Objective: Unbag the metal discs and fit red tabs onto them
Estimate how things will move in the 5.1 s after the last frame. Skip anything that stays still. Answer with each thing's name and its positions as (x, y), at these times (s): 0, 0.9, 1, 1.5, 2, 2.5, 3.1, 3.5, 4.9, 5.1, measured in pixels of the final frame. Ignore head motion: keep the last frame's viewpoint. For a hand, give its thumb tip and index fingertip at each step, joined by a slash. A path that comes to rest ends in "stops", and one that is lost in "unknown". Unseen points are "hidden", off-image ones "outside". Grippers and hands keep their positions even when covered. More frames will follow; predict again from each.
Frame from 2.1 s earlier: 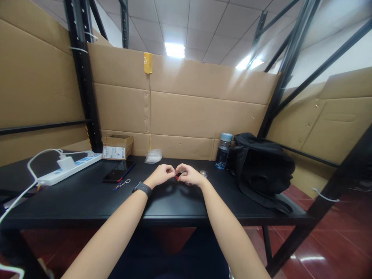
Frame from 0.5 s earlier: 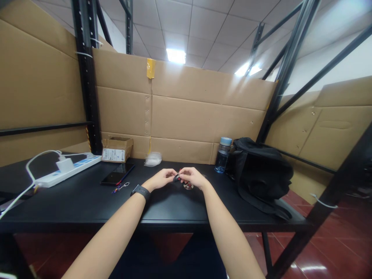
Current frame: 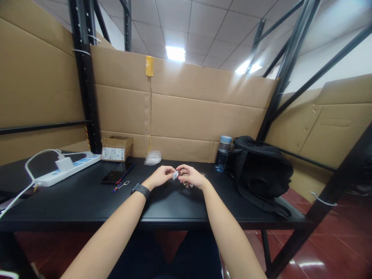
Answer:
round metal disc: (176, 175) (191, 166) (195, 168) (200, 175) (201, 175) (202, 176) (201, 175) (202, 177) hidden hidden
small red tab: (170, 173) (163, 166) (163, 167) (163, 169) stops
left hand: (177, 175)/(177, 176) (163, 167)/(162, 167) stops
right hand: (178, 179)/(177, 171) (191, 166)/(192, 162) (194, 167)/(196, 163) (198, 174)/(199, 170) (203, 175)/(202, 170) (205, 175)/(204, 171) (204, 174)/(202, 172) (199, 175)/(203, 174) unknown

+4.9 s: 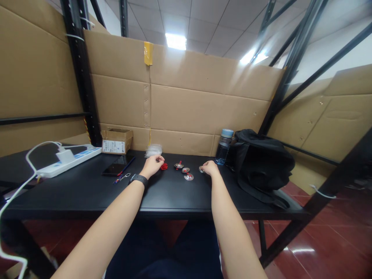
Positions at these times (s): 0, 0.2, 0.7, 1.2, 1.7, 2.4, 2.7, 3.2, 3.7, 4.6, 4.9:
round metal disc: (179, 165) (179, 165) (178, 165) (182, 160) (177, 163) (176, 164) (177, 165) (177, 165) (177, 167) (176, 161) (192, 158)
small red tab: (181, 163) (181, 163) (179, 163) (178, 164) (176, 164) (175, 166) (176, 166) (176, 166) (176, 167) (175, 161) (166, 158)
left hand: (163, 162)/(164, 162) (163, 162)/(164, 162) (164, 162)/(165, 162) (165, 163)/(166, 163) (174, 165)/(175, 164) (173, 165)/(174, 168) (174, 165)/(174, 168) (177, 167)/(177, 168) (177, 170)/(177, 172) (174, 161)/(174, 163) (164, 158)/(163, 161)

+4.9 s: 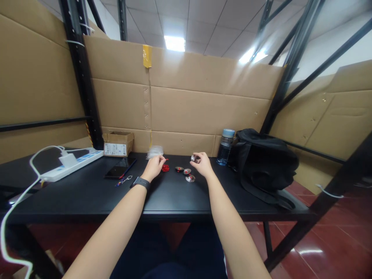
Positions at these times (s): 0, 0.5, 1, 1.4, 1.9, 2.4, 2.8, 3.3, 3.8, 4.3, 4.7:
round metal disc: (194, 159) (202, 168) (203, 169) (203, 169) (203, 169) (203, 168) (203, 169) hidden hidden hidden hidden
round metal disc: (180, 169) (180, 169) (180, 169) (180, 169) (180, 168) (178, 171) (179, 174) (180, 174) (182, 166) (193, 163) (202, 164)
small red tab: (179, 169) (179, 169) (179, 169) hidden hidden hidden hidden (181, 175) (180, 166) (175, 161) (166, 164)
left hand: (165, 160)/(165, 162) (165, 165)/(165, 167) (167, 167)/(167, 169) (173, 172)/(183, 171) (174, 172)/(181, 173) (176, 171)/(177, 173) (179, 173)/(177, 176) (180, 173)/(180, 175) (181, 167)/(181, 167) (172, 162)/(174, 160) (164, 163)/(165, 162)
right hand: (190, 162)/(192, 155) (200, 169)/(202, 164) (201, 172)/(202, 166) (202, 168)/(205, 163) (203, 165)/(205, 161) (203, 165)/(204, 162) (201, 164)/(202, 161) (197, 164)/(195, 161) (181, 174)/(178, 162) (189, 168)/(189, 159) (200, 165)/(202, 160)

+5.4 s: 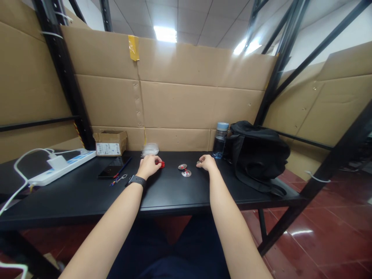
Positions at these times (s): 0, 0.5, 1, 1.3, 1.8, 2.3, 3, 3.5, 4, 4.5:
round metal disc: (183, 167) (183, 167) (181, 166) (176, 167) (176, 168) (178, 166) (200, 163) (200, 164) (199, 163) hidden
small red tab: (183, 167) (183, 167) (180, 165) (176, 167) (174, 169) (158, 153) (159, 163) (159, 163) (160, 163) hidden
left hand: (160, 163)/(161, 163) (161, 164)/(161, 164) (162, 161)/(163, 159) (173, 166)/(174, 166) (174, 172)/(175, 172) (156, 156)/(156, 156) (158, 162)/(157, 163) (159, 162)/(158, 164) (185, 175)/(186, 175) (185, 177)/(191, 171)
right hand: (197, 166)/(199, 161) (195, 162)/(194, 157) (183, 167)/(181, 166) (178, 169)/(177, 167) (177, 170)/(176, 169) (179, 164)/(180, 165) (202, 162)/(202, 160) (204, 161)/(203, 161) (205, 158)/(203, 156) (195, 159)/(193, 157)

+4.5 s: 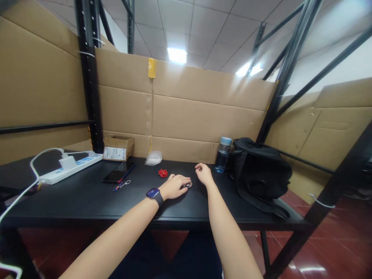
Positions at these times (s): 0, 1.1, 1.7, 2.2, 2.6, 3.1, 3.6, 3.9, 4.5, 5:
round metal disc: (188, 184) (179, 174) (179, 173) (178, 173) (178, 174) (178, 174) (178, 180) (179, 182) (180, 186) (180, 186)
left hand: (187, 189)/(193, 183) (180, 180)/(183, 167) (182, 182)/(185, 169) (182, 182)/(183, 172) (182, 181)/(181, 172) (182, 181)/(181, 172) (180, 188)/(181, 179) (180, 189)/(183, 182) (183, 186)/(185, 175) (182, 181)/(186, 172)
right hand: (198, 171)/(195, 169) (181, 176)/(186, 172) (183, 176)/(185, 172) (182, 177)/(184, 173) (183, 176)/(184, 173) (184, 177)/(183, 174) (187, 174)/(186, 171) (186, 174)/(185, 172) (186, 174)/(185, 172) (183, 175)/(186, 171)

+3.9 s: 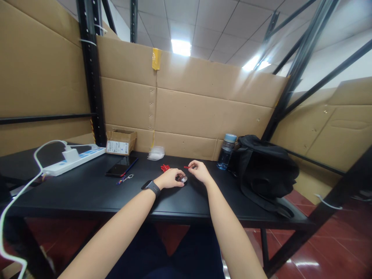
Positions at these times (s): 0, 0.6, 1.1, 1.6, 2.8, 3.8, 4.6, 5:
round metal disc: (183, 178) (183, 182) (183, 182) (183, 182) (183, 180) (187, 178) (211, 164) (204, 172)
small red tab: (187, 167) (187, 168) (188, 167) (179, 159) (166, 163) stops
left hand: (183, 185)/(186, 178) (186, 181)/(189, 171) (185, 177)/(189, 168) (177, 162)/(180, 162) (164, 160)/(166, 163) stops
right hand: (189, 170)/(189, 168) (189, 170)/(189, 168) (187, 171)/(189, 167) (184, 176)/(185, 172) (183, 185)/(181, 178) (188, 184)/(182, 176) (207, 165)/(209, 164) (202, 176)/(203, 170)

